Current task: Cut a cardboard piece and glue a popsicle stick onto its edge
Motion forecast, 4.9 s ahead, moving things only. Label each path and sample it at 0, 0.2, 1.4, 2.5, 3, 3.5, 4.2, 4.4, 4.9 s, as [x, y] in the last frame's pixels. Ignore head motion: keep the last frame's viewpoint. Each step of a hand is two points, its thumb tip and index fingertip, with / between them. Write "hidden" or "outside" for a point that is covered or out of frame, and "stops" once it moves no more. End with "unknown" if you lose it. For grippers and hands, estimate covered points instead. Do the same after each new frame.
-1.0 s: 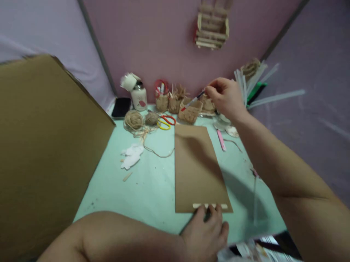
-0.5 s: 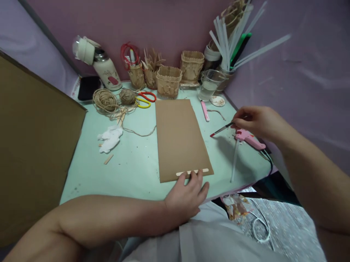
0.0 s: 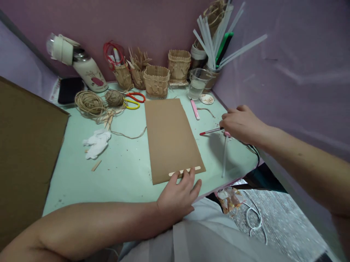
red-capped pen: [214, 131] [216, 128] [207, 189] [240, 191] [216, 201] stops
left hand: [194, 204]/[200, 180] [195, 209]/[202, 180] [182, 177]/[183, 176] [183, 176]/[183, 177] [183, 176]/[183, 177] [183, 177]/[182, 178] [188, 189]/[188, 174] [197, 197]/[190, 173] [205, 201]/[194, 174]
right hand: [229, 126]/[230, 130] [226, 133]/[225, 134] [207, 180]/[197, 181] [223, 173]/[214, 168] [210, 178]/[201, 172] stops

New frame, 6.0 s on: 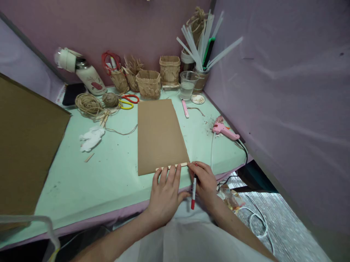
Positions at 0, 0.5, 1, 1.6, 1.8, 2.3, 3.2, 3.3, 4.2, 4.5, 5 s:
red-capped pen: [194, 191] [200, 191] [211, 168] [207, 165] [206, 165] [205, 165] [205, 165] [205, 165] [199, 191] [199, 191] [173, 152]
wooden popsicle stick: [172, 167] [172, 166] [172, 167] [172, 167] [172, 167] [172, 167] [172, 167] [172, 167] [171, 168] [172, 168] [163, 170]
right hand: [192, 172]/[186, 164] [195, 171]/[189, 163] [193, 163]/[194, 167] [191, 162]/[192, 166] [191, 162]/[192, 167] [190, 162]/[192, 167] [191, 162]/[192, 168] [190, 163]/[192, 168] [187, 172]/[182, 166] [188, 174]/[182, 167] [161, 163]/[161, 164]

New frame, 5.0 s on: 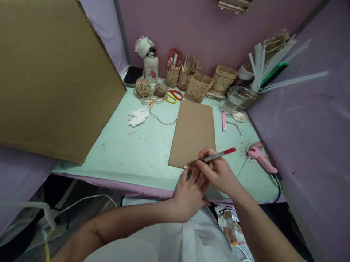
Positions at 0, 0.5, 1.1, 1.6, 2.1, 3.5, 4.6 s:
red-capped pen: [217, 156] [197, 156] [194, 156] [195, 156] [194, 156] [223, 190] [229, 183]
wooden popsicle stick: [187, 168] hidden hidden hidden hidden [199, 169] [205, 163]
left hand: [211, 200]/[208, 174] [211, 199]/[210, 178] [212, 199]/[210, 179] [212, 200]/[211, 177] [212, 200]/[210, 177] [211, 199]/[211, 172] [204, 195]/[210, 192]
right hand: [200, 161]/[200, 162] [186, 163]/[189, 164] [185, 165]/[187, 166] [185, 164]/[187, 165] [185, 163]/[187, 165] [217, 177]/[213, 171] [223, 169]/[220, 167]

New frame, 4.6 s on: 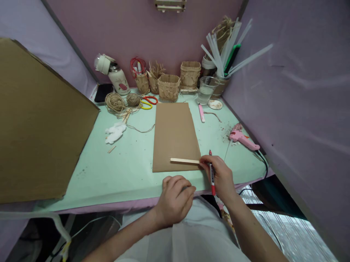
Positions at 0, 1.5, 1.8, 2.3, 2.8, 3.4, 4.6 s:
red-capped pen: [212, 174] [209, 175] [210, 176] [210, 178] [209, 180] stops
wooden popsicle stick: [186, 161] [183, 166] [183, 167] [184, 168] [184, 169] [184, 169] [187, 168]
left hand: [190, 193]/[195, 188] [190, 191]/[194, 189] [190, 191]/[194, 189] [192, 189]/[194, 178] [194, 190]/[194, 177] [194, 190]/[195, 177] [182, 172]/[188, 170]
right hand: [203, 162]/[200, 162] [199, 164]/[197, 164] [199, 165]/[197, 165] [199, 167]/[197, 166] [200, 169]/[197, 168] stops

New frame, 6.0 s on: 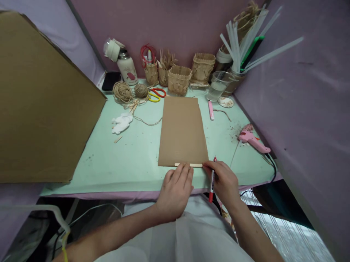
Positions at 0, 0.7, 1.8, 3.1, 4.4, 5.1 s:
red-capped pen: [213, 180] [213, 180] [232, 176] [222, 159] [220, 139] [220, 139]
wooden popsicle stick: [190, 165] [189, 165] [190, 162] [195, 162] [185, 149] [184, 150]
left hand: [193, 184]/[193, 168] [199, 199]/[194, 171] [200, 195]/[194, 169] [187, 162]/[192, 160] [172, 143]/[176, 143] [172, 146]/[176, 147]
right hand: [206, 168]/[203, 166] [205, 167]/[203, 165] [221, 162]/[221, 158] [222, 142]/[211, 134] [196, 149]/[193, 149] [195, 150]/[193, 149]

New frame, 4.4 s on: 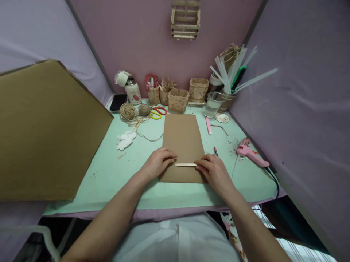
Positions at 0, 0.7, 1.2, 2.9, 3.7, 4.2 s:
wooden popsicle stick: [185, 164] [185, 165] [189, 160] [186, 155] [208, 137] [208, 137]
clear plastic ruler: hidden hidden hidden [145, 48] [185, 160] [180, 166]
left hand: [173, 159]/[177, 158] [173, 161]/[178, 162] [171, 157]/[176, 158] [133, 35]/[135, 43] [165, 151]/[164, 160] [168, 153]/[166, 162]
right hand: [196, 164]/[194, 164] [196, 165]/[193, 164] [199, 162]/[196, 163] [193, 161]/[192, 162] [205, 152]/[204, 149] [192, 190]/[187, 181]

